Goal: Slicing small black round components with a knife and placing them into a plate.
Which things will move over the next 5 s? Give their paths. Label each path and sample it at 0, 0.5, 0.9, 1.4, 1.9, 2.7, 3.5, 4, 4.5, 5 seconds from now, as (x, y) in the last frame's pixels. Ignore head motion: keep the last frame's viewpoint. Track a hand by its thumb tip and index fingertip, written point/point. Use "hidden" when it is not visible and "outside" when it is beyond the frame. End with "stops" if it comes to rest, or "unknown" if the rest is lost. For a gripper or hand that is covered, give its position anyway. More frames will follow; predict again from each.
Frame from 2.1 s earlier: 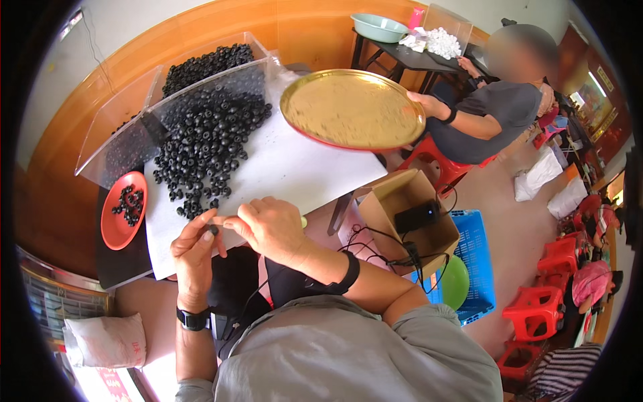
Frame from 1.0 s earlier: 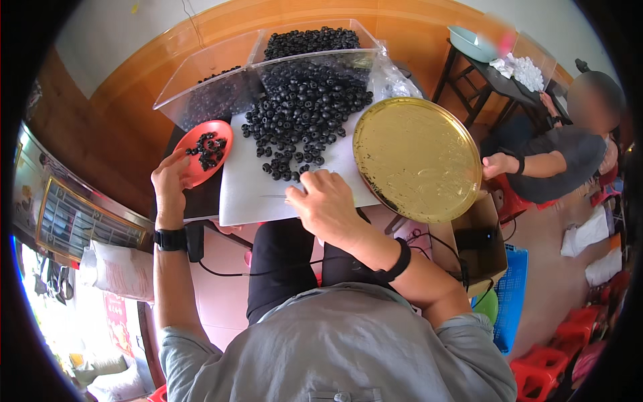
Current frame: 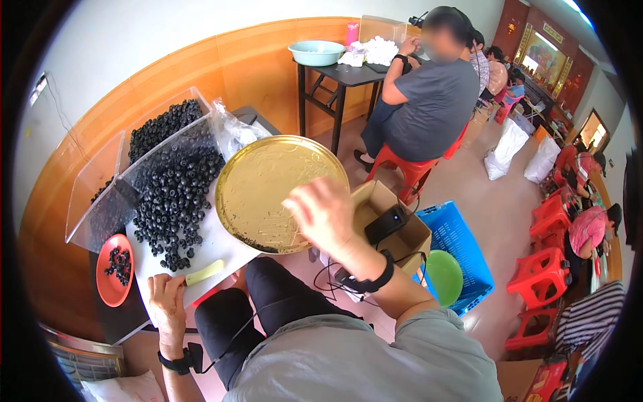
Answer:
red plastic plate: (115, 269) (115, 269) (115, 269) (115, 269) (115, 269) (99, 287) (58, 178) (120, 109) (157, 84) (198, 111)
round gold metal tray: (281, 194) (281, 191) (309, 198) (295, 206) (267, 216) (267, 217) (261, 221) stops
knife with pale green handle: (193, 277) (191, 269) (185, 264) (176, 267) (171, 273) stops
left hand: (181, 291)/(179, 282) (177, 283)/(176, 280) (173, 278)/(170, 277) (169, 278)/(165, 279) (105, 298)/(100, 300) (93, 317)/(90, 307) (49, 174)/(46, 167) (93, 135)/(98, 132) (123, 114)/(130, 123) (150, 130)/(143, 131)
right hand: (290, 203)/(298, 201) (330, 186)/(347, 174) (368, 186)/(372, 158) (369, 171)/(360, 155) (329, 187)/(329, 175) (355, 195)/(353, 182) (361, 197)/(361, 186) (174, 116)/(159, 76) (170, 83)/(164, 70) (200, 104)/(193, 90)

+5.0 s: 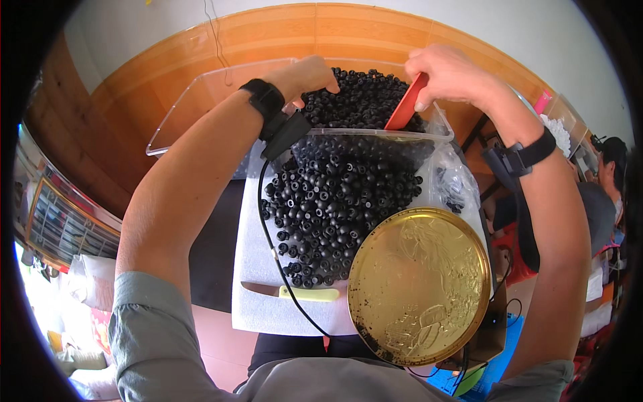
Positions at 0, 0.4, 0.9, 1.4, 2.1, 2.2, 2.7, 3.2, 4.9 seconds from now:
red plastic plate: (407, 104) (378, 118) (400, 116) (362, 119) (365, 106) (371, 101) (403, 106) (439, 280) (394, 99)
left hand: (340, 87)/(324, 79) (360, 101)/(348, 97) (350, 100)/(343, 81) (366, 99)/(368, 100) (344, 97)/(347, 89) (344, 90)/(340, 83) (323, 134)/(308, 103) (356, 286)/(360, 263) (346, 105)/(337, 102)
right hand: (429, 107)/(429, 85) (384, 126)/(394, 120) (416, 125)/(412, 116) (384, 120)/(387, 114) (385, 118)/(400, 114) (389, 119)/(404, 114) (422, 151)/(446, 147) (458, 325)/(480, 320) (408, 110)/(408, 102)

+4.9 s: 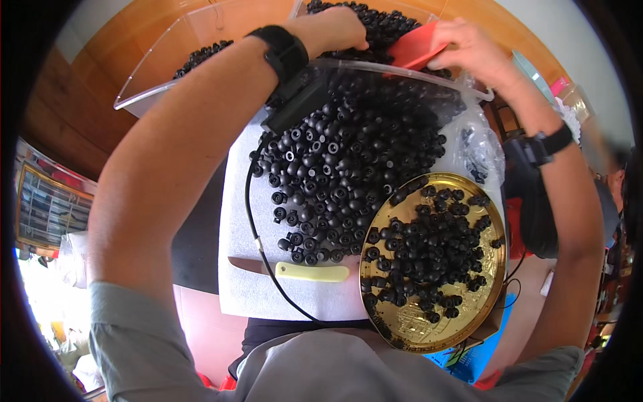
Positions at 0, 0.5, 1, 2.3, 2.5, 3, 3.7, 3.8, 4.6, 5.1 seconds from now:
red plastic plate: (414, 48) (394, 64) (418, 59) (515, 294) (509, 301) (509, 305) (557, 265) (567, 187) (375, 48) (354, 47)
left hand: (357, 49)/(346, 44) (380, 42)/(375, 50) (334, 51)/(336, 39) (386, 316)/(391, 300) (403, 325)/(407, 310) (398, 322)/(402, 307) (325, 242)/(336, 222) (299, 179)/(306, 150) (323, 106)/(321, 63) (328, 113)/(326, 60)
right hand: (436, 61)/(437, 53) (404, 64)/(409, 60) (420, 67)/(431, 66) (537, 313)/(544, 304) (524, 325)/(533, 318) (522, 329)/(531, 323) (570, 297)/(589, 290) (602, 228)/(605, 211) (387, 46)/(405, 48) (380, 51)/(396, 46)

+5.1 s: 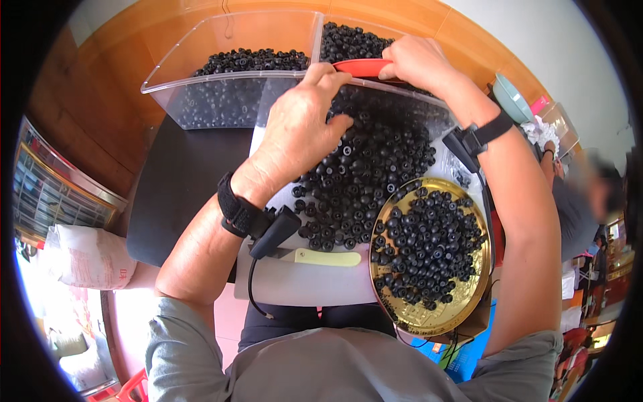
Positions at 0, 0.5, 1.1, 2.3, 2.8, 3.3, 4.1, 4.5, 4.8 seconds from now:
red plastic plate: (362, 68) (382, 72) (451, 93) (478, 290) (295, 212) (215, 194) (163, 203) (161, 197) (159, 198)
round gold metal tray: (430, 256) (430, 256) (430, 256) (430, 256) (430, 260) (485, 258) (536, 176) stops
left hand: (344, 119)/(346, 77) (335, 123)/(340, 77) (356, 180)/(360, 137) (407, 270)/(416, 240) (221, 264)/(226, 228) (182, 249)/(166, 232) (137, 238)/(135, 220) (125, 227)/(125, 213) (129, 229)/(127, 213)
right hand: (383, 73)/(396, 69) (404, 85)/(420, 81) (458, 130)/(479, 133) (535, 294)/(539, 270) (456, 296)/(454, 281) (505, 303)/(508, 279) (539, 200)/(540, 200) (537, 196)/(538, 196) (535, 194)/(536, 194)

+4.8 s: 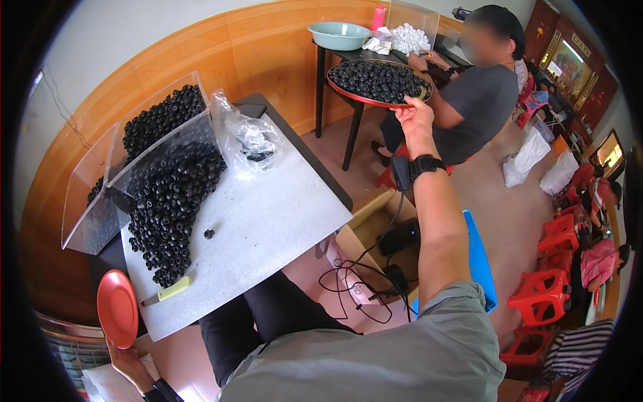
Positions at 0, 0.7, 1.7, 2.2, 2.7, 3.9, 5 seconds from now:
red plastic plate: (118, 309) (116, 316) (112, 287) (107, 147) (170, 81) (165, 98) (183, 104)
round gold metal tray: (380, 82) (381, 81) (348, 40) hidden hidden hidden hidden
left hand: (111, 339)/(106, 330) (116, 349)/(112, 337) (106, 327)/(95, 310) (74, 202)/(70, 176) (137, 200)/(123, 172) (138, 203)/(121, 171) (141, 204)/(122, 171)
right hand: (405, 96)/(407, 96) (407, 94)/(410, 93) (235, 62)/(243, 65) (125, 104)/(129, 96) (176, 64)/(171, 59) (156, 84)/(159, 80) (182, 83)/(189, 83)

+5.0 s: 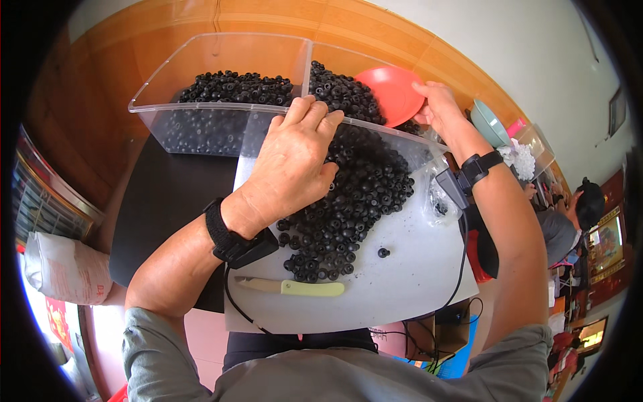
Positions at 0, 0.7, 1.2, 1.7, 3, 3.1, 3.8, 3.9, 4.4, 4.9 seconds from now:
red plastic plate: (391, 95) (371, 93) (376, 89) (425, 98) (410, 283) (408, 281) (403, 275) stops
left hand: (325, 165)/(338, 113) (326, 167)/(340, 114) (324, 162)/(337, 113) (376, 183)/(358, 131) (368, 261)/(375, 239) (368, 265)/(372, 240) (363, 274)/(357, 242) (364, 272)/(359, 241) stops
right hand: (412, 81)/(408, 84) (377, 92)/(375, 94) (401, 98)/(397, 102) (450, 116)/(439, 114) (409, 334)/(422, 294) (408, 330)/(424, 296) (408, 315)/(425, 296) (408, 317)/(425, 297) (408, 321)/(420, 300) (407, 318)/(419, 300)

